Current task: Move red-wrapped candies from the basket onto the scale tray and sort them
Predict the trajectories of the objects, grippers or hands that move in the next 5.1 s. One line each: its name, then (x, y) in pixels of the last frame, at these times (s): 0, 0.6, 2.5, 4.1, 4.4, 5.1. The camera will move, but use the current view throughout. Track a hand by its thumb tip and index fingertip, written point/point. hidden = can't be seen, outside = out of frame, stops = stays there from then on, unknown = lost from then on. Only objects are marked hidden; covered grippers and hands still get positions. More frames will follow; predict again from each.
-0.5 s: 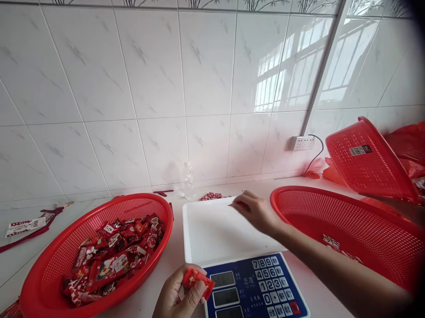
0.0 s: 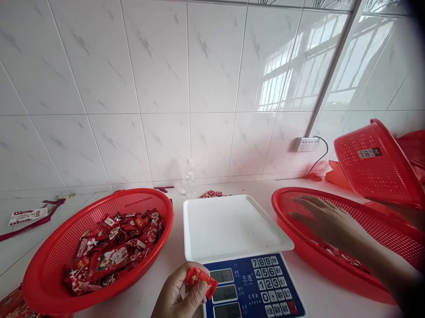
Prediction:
small flat red-orange candy packet: (201, 281) (202, 268) (230, 227) stops
large red candy packet with cartoon print: hidden hidden (140, 227) (221, 233) stops
small dark red wrapped candy: hidden hidden hidden (141, 249) (143, 249) (148, 237)
left hand: (206, 277)/(210, 277) (205, 274)/(201, 252) (146, 215)/(142, 217) (145, 262)/(146, 252) (148, 260)/(148, 254) (148, 242)/(145, 238)
right hand: (288, 211)/(288, 203) (217, 265)/(213, 269) unknown

